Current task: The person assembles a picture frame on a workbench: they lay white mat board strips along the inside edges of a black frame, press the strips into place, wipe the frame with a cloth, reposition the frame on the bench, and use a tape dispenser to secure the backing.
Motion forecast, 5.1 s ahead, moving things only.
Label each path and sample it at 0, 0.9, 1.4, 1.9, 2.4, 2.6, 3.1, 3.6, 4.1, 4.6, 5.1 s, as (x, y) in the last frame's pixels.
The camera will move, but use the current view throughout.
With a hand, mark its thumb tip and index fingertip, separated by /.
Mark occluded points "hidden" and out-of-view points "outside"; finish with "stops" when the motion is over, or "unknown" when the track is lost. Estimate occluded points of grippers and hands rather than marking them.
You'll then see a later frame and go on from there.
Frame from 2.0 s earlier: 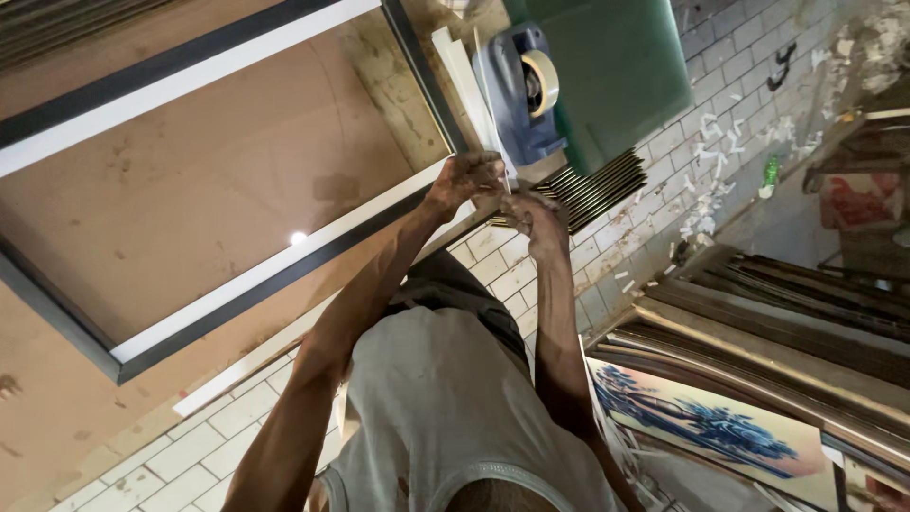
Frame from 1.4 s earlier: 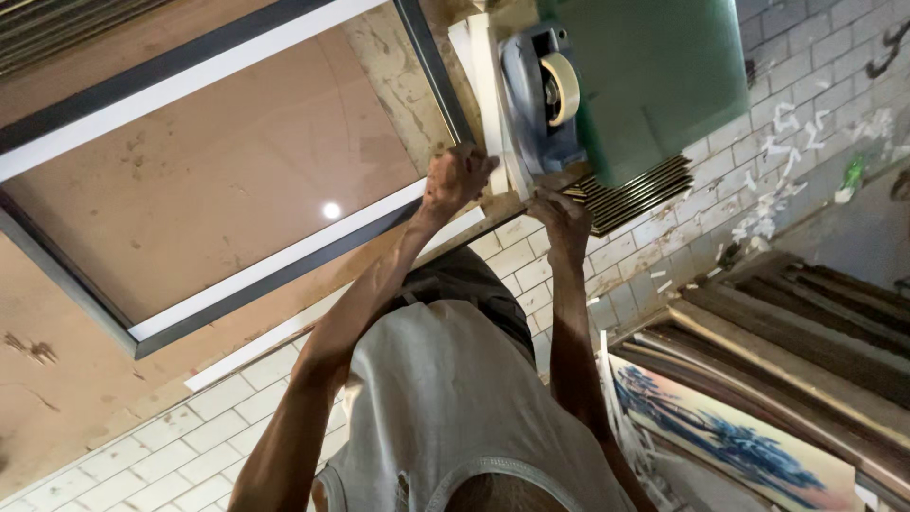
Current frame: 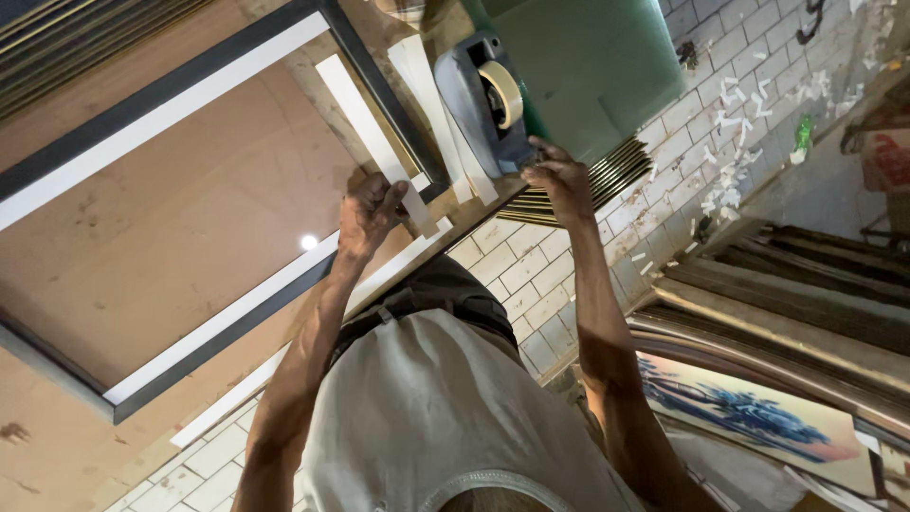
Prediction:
short white mat board strip: (377, 144) (382, 115) (372, 108) stops
left hand: (403, 182)/(404, 192) (405, 149)/(400, 165) (340, 77)/(308, 47) (353, 86)/(325, 50) (358, 90)/(328, 49) stops
right hand: (532, 173)/(525, 171) (442, 197)/(460, 152) (427, 175)/(443, 131) (424, 171)/(437, 127) (433, 165)/(442, 128) (423, 133)/(419, 119) (345, 40)/outside (340, 20)/(332, 14) (332, 25)/(330, 23) (329, 25)/(320, 23) (328, 23)/(321, 22)

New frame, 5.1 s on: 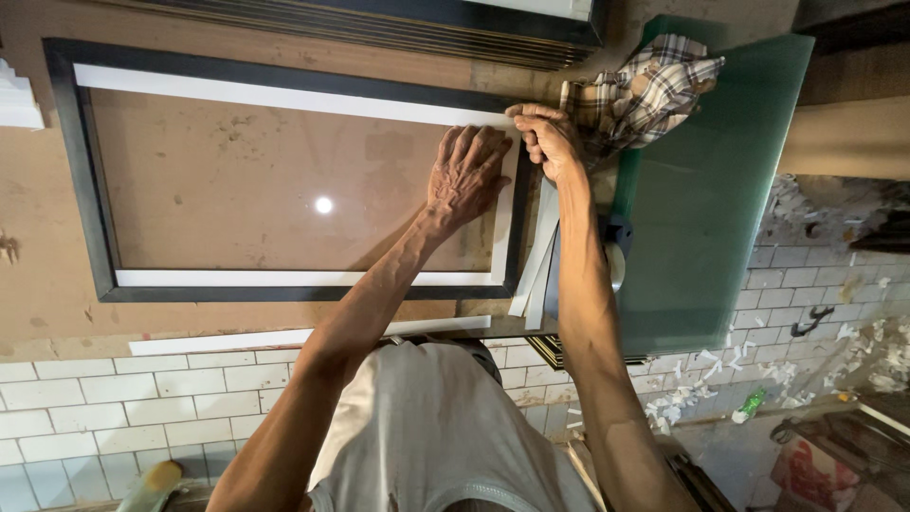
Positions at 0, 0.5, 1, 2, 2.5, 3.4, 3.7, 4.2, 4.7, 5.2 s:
left hand: (508, 183)/(509, 139) (508, 183)/(508, 129) (511, 183)/(508, 125) (512, 180)/(502, 126) (508, 179)/(499, 121) (511, 192)/(515, 141) (485, 269)/(510, 254) (475, 278)/(500, 273) stops
right hand: (516, 120)/(511, 114) (517, 123)/(512, 116) (519, 121)/(511, 114) (538, 144)/(523, 112) (536, 149)/(509, 109) (535, 316)/(541, 294) (534, 366)/(543, 348) (601, 333)/(602, 320) (591, 317)/(593, 306) (576, 329)/(577, 322)

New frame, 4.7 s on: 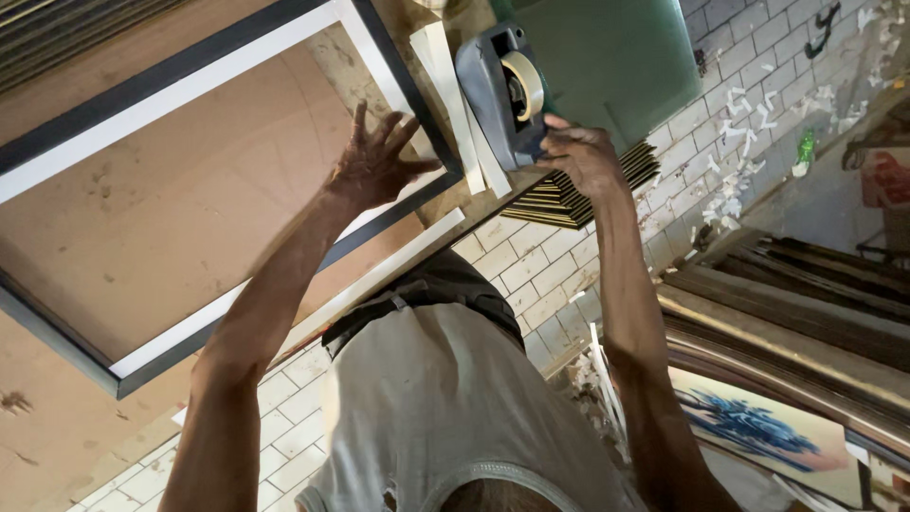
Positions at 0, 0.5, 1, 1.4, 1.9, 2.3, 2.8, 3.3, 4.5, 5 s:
left hand: (420, 182)/(443, 160) (419, 184)/(438, 164) (419, 184)/(431, 158) (417, 181)/(427, 162) (423, 185)/(432, 157) (427, 183)/(429, 145) (427, 185)/(428, 142) (427, 188)/(441, 162) (429, 189)/(449, 174) (420, 199)/(447, 167)
right hand: (547, 144)/(544, 133) (543, 166)/(541, 159) (502, 204)/(497, 198) (438, 187)/(436, 189) (443, 182)/(443, 188) (455, 185)/(453, 177) (449, 181)/(461, 143) (454, 180)/(466, 155) (482, 234)/(484, 221) (486, 231)/(487, 221)

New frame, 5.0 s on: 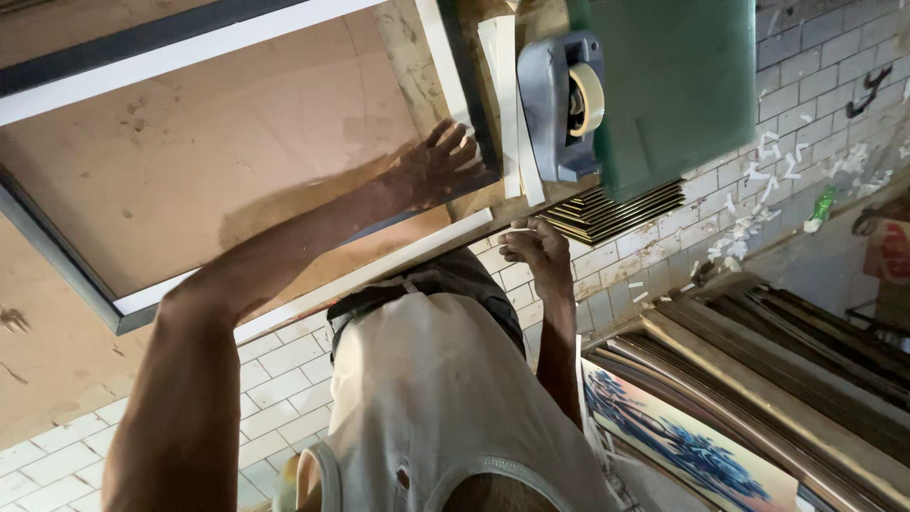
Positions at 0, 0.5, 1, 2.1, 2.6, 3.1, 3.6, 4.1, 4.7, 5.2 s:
short white mat board strip: (448, 74) (448, 71) (448, 80) (327, 102) stops
short white mat board strip: (505, 108) (505, 108) (505, 108) (505, 108) (507, 107) (536, 94) (196, 116) (262, 353) (250, 284) (158, 349)
left hand: (450, 189)/(484, 163) (461, 189)/(494, 167) (467, 186)/(503, 167) (430, 234)/(446, 201) (448, 235)/(467, 213) (412, 252)/(425, 222) (281, 190)/(226, 171) (300, 373)/(277, 374) (289, 330)/(261, 332) (236, 359)/(196, 374)
right hand: (512, 236)/(514, 226) (601, 185)/(601, 179) (590, 147)/(588, 139) (582, 198)/(590, 189) (501, 185)/(547, 145) (503, 185)/(553, 145) (294, 158)/(286, 74) (206, 190)/(237, 169) (175, 202)/(148, 137) (162, 245)/(110, 162)

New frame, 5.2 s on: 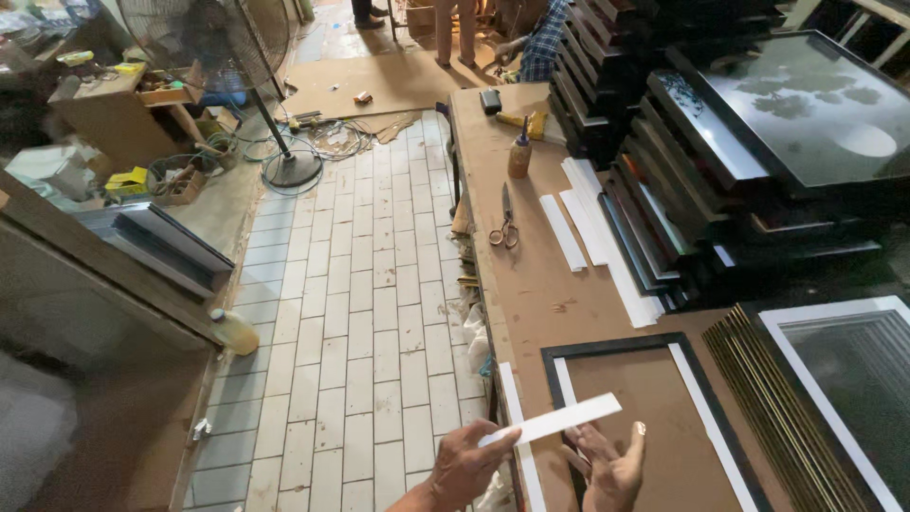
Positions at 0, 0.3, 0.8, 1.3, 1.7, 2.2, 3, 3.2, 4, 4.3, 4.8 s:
short white mat board strip: (550, 422) (606, 422) (638, 381) (631, 383) (627, 384) (615, 387) stops
left hand: (507, 455)/(518, 432) (551, 464)/(567, 426) (610, 405)/(627, 386) (621, 400)/(631, 387) (624, 399)/(639, 388) (681, 413)/(686, 411) (667, 418)/(663, 423) (664, 416)/(659, 421) (659, 410)/(675, 394) (656, 412)/(671, 392) (665, 415)/(675, 393)
right hand: (593, 436)/(642, 426) (618, 426)/(684, 426) (667, 444)/(742, 473) (659, 455)/(719, 424) (655, 454)/(715, 420) (668, 445)/(690, 412) (684, 424)/(684, 426) (683, 425)/(693, 419) (696, 422)/(693, 424) (692, 421)/(693, 425) (687, 406)/(691, 402)

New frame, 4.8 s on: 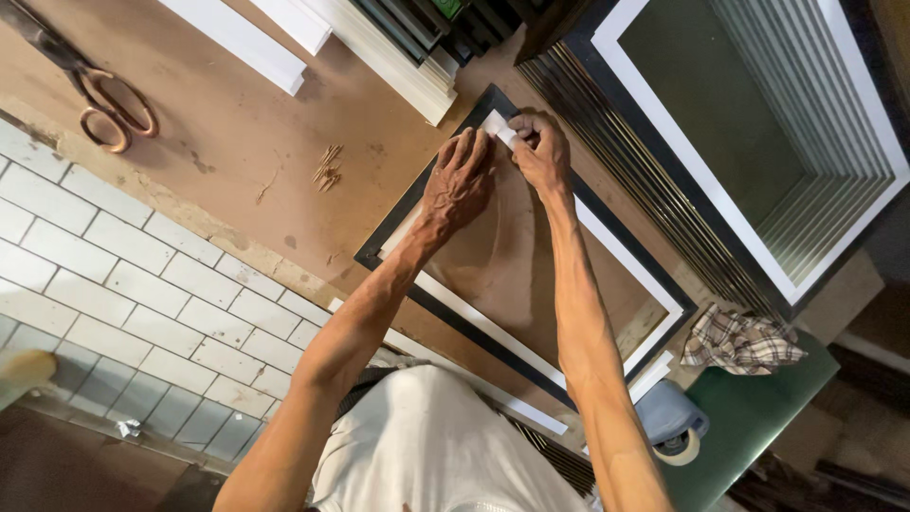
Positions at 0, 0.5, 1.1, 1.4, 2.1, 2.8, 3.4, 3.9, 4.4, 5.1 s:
short white mat board strip: (437, 186) (437, 187) (436, 188) (436, 186) (435, 185) (423, 158) (434, 160) (397, 154) (411, 182) (402, 196)
left hand: (495, 169)/(494, 135) (495, 168)/(495, 128) (499, 166)/(503, 120) (502, 157)/(503, 119) (509, 162)/(507, 114) (521, 126)/(517, 79) (456, 206)/(460, 165) (368, 265)/(352, 220) (393, 255)/(390, 222) (390, 257)/(390, 229)
right hand: (509, 132)/(510, 123) (515, 130)/(513, 114) (520, 135)/(518, 118) (532, 139)/(539, 102) (539, 240)/(546, 219) (479, 149)/(485, 138) (532, 310)/(532, 298) (632, 485)/(645, 480) (607, 426)/(605, 416) (623, 452)/(630, 437)

